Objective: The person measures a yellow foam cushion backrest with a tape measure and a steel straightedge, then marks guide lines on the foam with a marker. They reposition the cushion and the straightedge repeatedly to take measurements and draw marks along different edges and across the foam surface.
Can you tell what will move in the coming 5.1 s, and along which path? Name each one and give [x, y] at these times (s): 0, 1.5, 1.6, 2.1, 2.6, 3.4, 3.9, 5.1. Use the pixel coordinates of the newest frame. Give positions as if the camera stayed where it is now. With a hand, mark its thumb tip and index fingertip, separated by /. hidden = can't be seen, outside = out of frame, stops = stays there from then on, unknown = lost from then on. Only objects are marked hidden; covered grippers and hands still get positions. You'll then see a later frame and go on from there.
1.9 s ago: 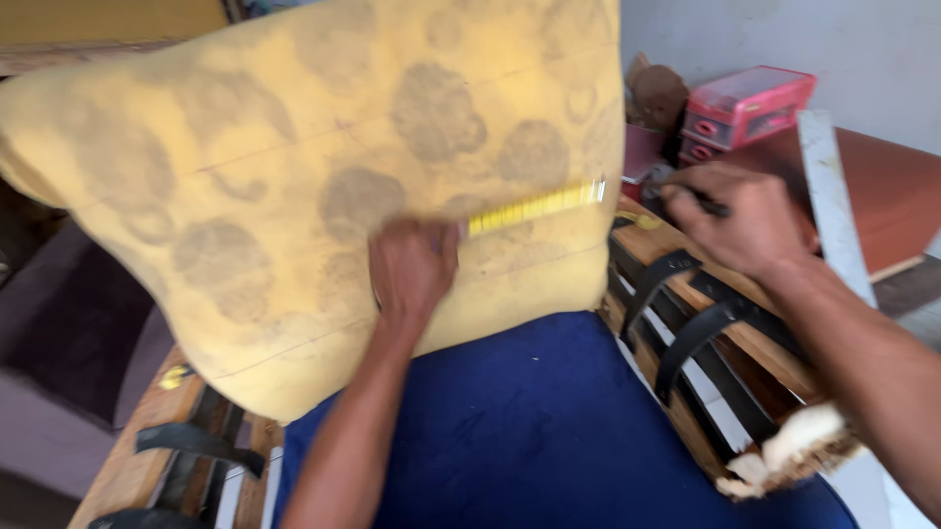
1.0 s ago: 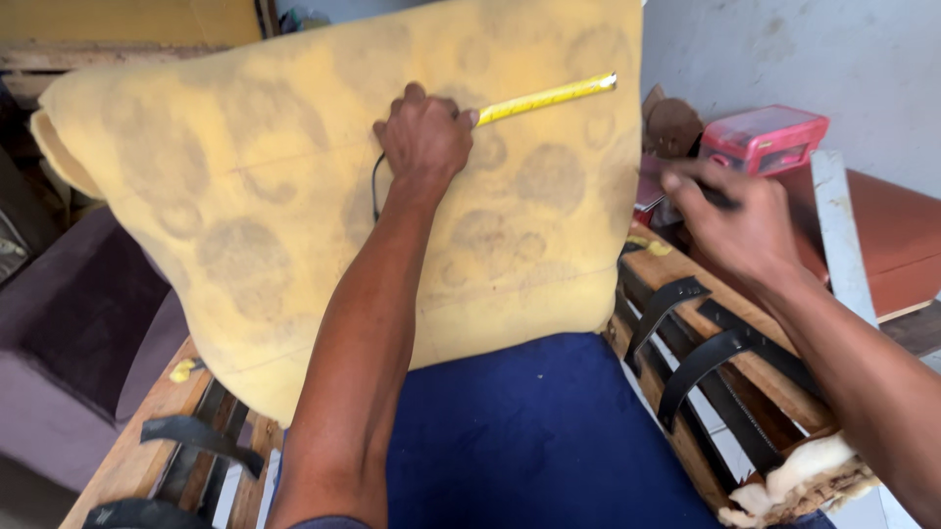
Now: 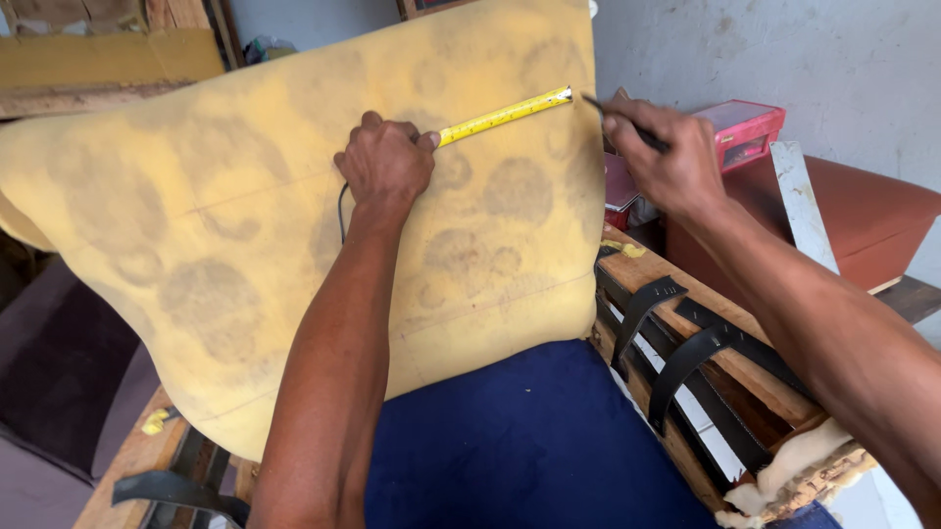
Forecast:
pink tape measure with yellow blade: [443, 137] outside stops
steel straightedge: [803, 210] hidden hidden [513, 171] [520, 185] [526, 167] [522, 171] [533, 157]
black marker pen: [625, 123] hidden hidden [587, 78] [586, 105] [597, 123] [604, 135] [549, 230]
left hand: [435, 139]/[418, 143] [445, 466]/[438, 431] [500, 420]/[491, 375] [520, 243]/[502, 220] [496, 245]/[485, 237] [499, 240]/[487, 233] [494, 240]/[488, 231] [499, 233]/[490, 226]
right hand: [612, 126]/[608, 106] [913, 216]/[913, 229] [919, 187]/[915, 204] [529, 79]/[543, 80] [541, 114]/[559, 121] [674, 63]/[668, 73] [598, 130]/[600, 117] [537, 246]/[544, 217]

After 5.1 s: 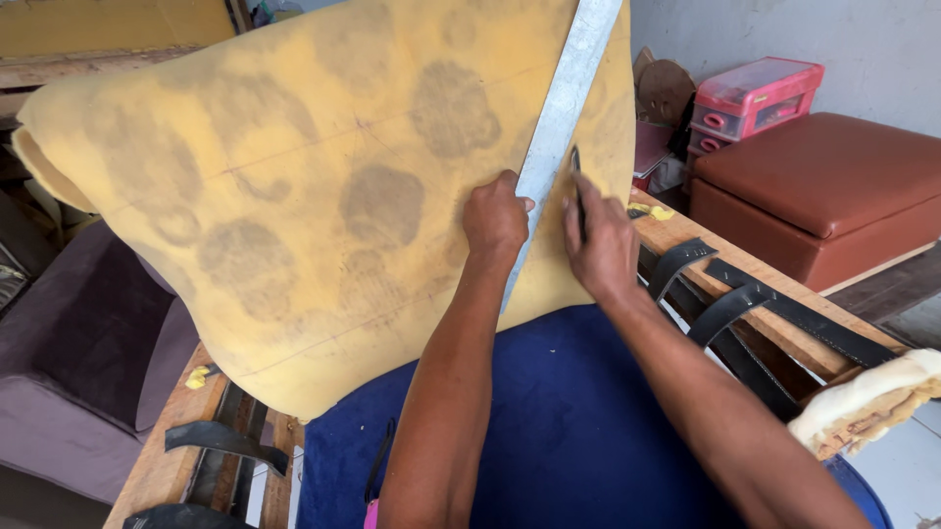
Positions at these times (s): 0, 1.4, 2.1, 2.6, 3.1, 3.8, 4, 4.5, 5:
steel straightedge: [559, 118] [381, 54] [449, 100] [472, 114] [500, 137] [498, 128] [496, 128] [375, 158] [456, 212]
black marker pen: [578, 191] [577, 316] [729, 272] [548, 106] [522, 118] [623, 225] [639, 225] [721, 225] [607, 234]
left hand: [525, 196]/[515, 189] [526, 192]/[515, 181] [531, 182]/[526, 188] [540, 179]/[527, 194] [543, 180]/[531, 187] [545, 179]/[532, 187] [545, 179]/[532, 187] [424, 212]/[414, 189] [514, 321]/[523, 295]
right hand: [565, 208]/[573, 178] [565, 319]/[569, 288] [718, 269]/[712, 243] [556, 122]/[545, 90] [555, 157]/[540, 124] [627, 235]/[629, 229] [589, 185]/[588, 181] [720, 251]/[704, 225] [540, 398]/[581, 283]

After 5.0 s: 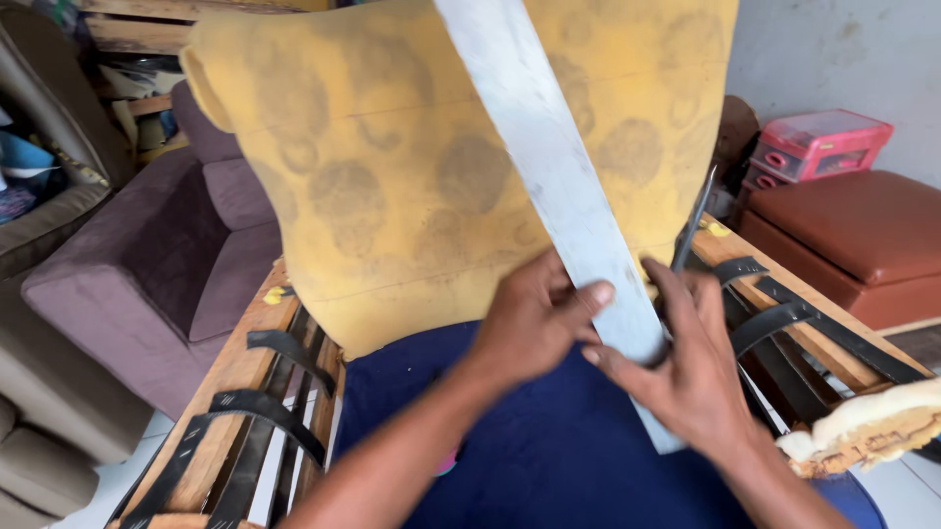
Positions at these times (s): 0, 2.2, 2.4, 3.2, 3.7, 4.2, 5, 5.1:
pink tape measure with yellow blade: [447, 464] [432, 379] [410, 330] [316, 300] [320, 299] [313, 300] [266, 278] [243, 233]
black marker pen: [694, 223] hidden [492, 320] [431, 276] [363, 347] [381, 277] [377, 299] [372, 293]
left hand: [590, 287]/[597, 269] [476, 383]/[461, 346] [445, 331]/[424, 289] [318, 297]/[313, 293] [311, 295]/[309, 295] [310, 294]/[308, 292] [270, 275]/[272, 275] [251, 233]/[249, 234]
right hand: [602, 356]/[661, 262] [646, 380]/[662, 345] [469, 332]/[468, 323] [410, 291]/[417, 293] [367, 363]/[366, 339] [395, 311]/[369, 293] [385, 320]/[365, 303] [374, 317]/[359, 301]

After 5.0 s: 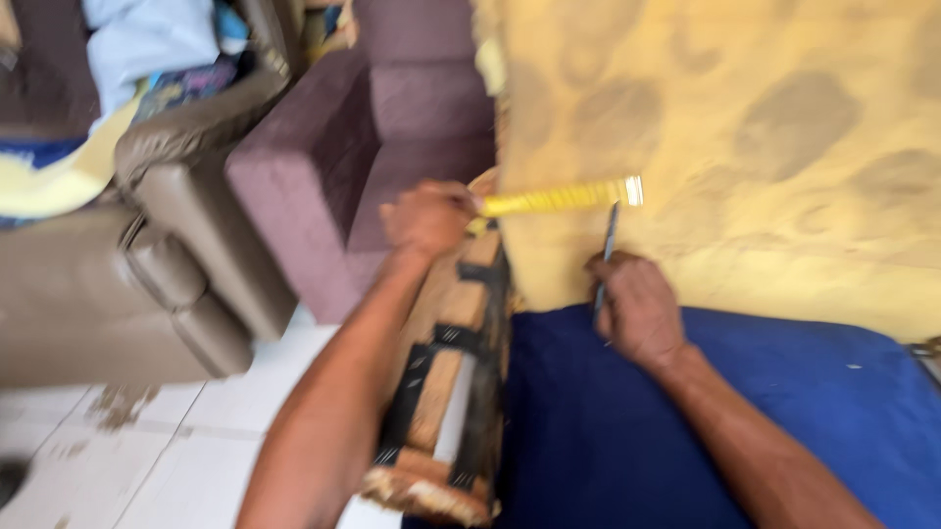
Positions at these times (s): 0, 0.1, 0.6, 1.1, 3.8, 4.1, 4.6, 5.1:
pink tape measure with yellow blade: [482, 206] [476, 150] [474, 23] [487, 23] [627, 490] stops
steel straightedge: hidden hidden hidden hidden hidden [591, 74] [524, 123] [515, 122]
black marker pen: [606, 257] [615, 251] [601, 258] [554, 124] hidden [793, 85] [745, 219] [718, 231]
left hand: [478, 202]/[476, 202] [474, 151]/[468, 151] [466, 14]/[451, 8] [480, 16]/[468, 10] [917, 341]/[899, 226] [628, 98]/[602, 81] [531, 110]/[524, 88] [520, 106]/[516, 89]
right hand: [605, 283]/[595, 260] [604, 279]/[603, 258] [582, 278]/[590, 254] [544, 125]/[545, 87] outside [664, 200]/[728, 120] [710, 262]/[704, 246] [693, 273]/[683, 258]

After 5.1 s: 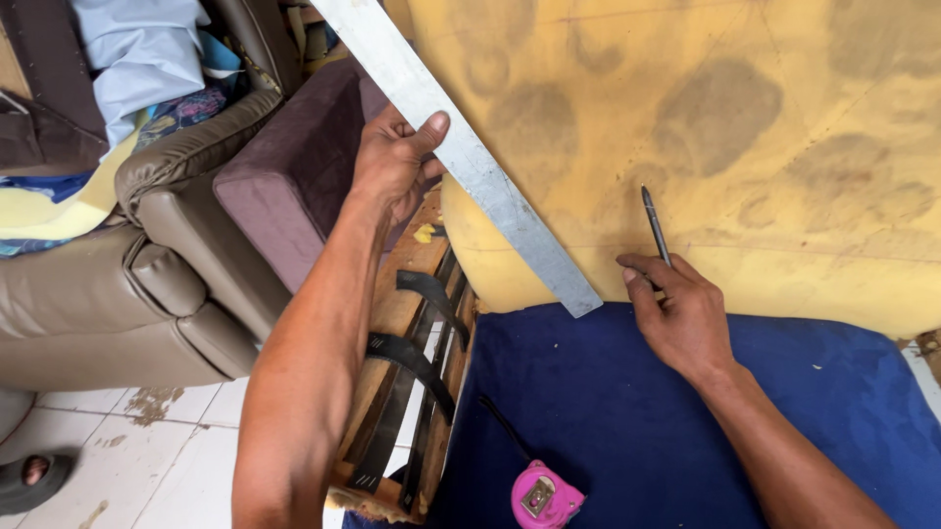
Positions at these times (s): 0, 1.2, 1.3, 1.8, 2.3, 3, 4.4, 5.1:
steel straightedge: [444, 132] [501, 148] [503, 146] [515, 160] [502, 162] [508, 168] [458, 113] [493, 113]
black marker pen: [656, 229] [475, 36] [460, 50] hidden hidden [548, 206] [607, 287] [616, 274]
left hand: [443, 117]/[444, 99] [485, 104]/[485, 89] [488, 103]/[488, 88] [493, 100]/[491, 84] [480, 102]/[481, 85] [481, 102]/[478, 99] [453, 72]/[451, 42] [560, 28]/[530, 39]
right hand: [630, 273]/[624, 258] [503, 121]/[493, 38] [495, 109]/[482, 39] [482, 90]/[488, 74] [476, 90]/[484, 87] [574, 260]/[556, 200] [620, 329]/[613, 283] [628, 315]/[622, 270]

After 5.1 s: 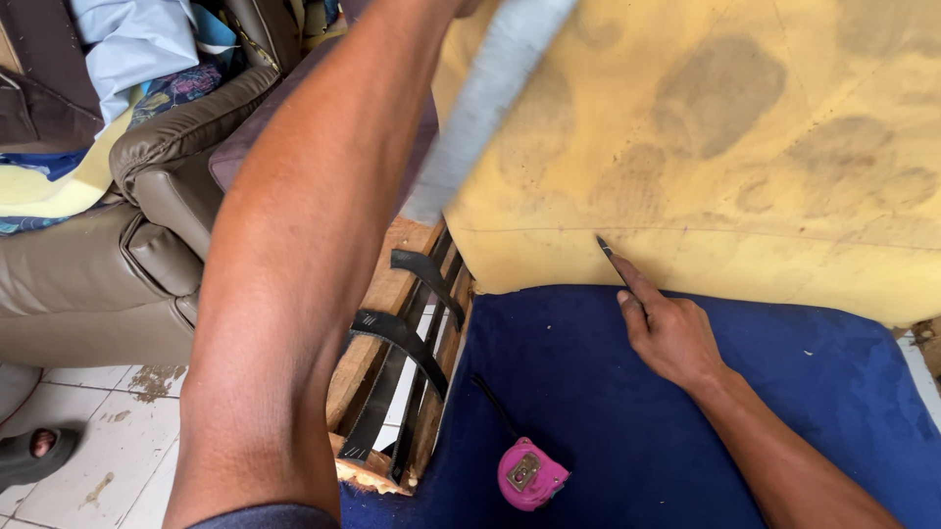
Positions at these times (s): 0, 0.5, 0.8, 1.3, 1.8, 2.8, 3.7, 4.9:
steel straightedge: [490, 91] [499, 82] [502, 70] [507, 49] [521, 35] [529, 37] [546, 17] outside
black marker pen: [612, 259] [610, 259] [608, 259] [611, 262] [604, 196] hidden hidden [747, 203]
left hand: [559, 2]/[529, 14] outside unknown
right hand: [623, 299]/[618, 255] [621, 299]/[616, 255] [621, 301]/[616, 256] [621, 304]/[616, 258] [614, 242]/[611, 191] [469, 282]/[480, 287] [464, 299]/[478, 282] [559, 353]/[650, 239]

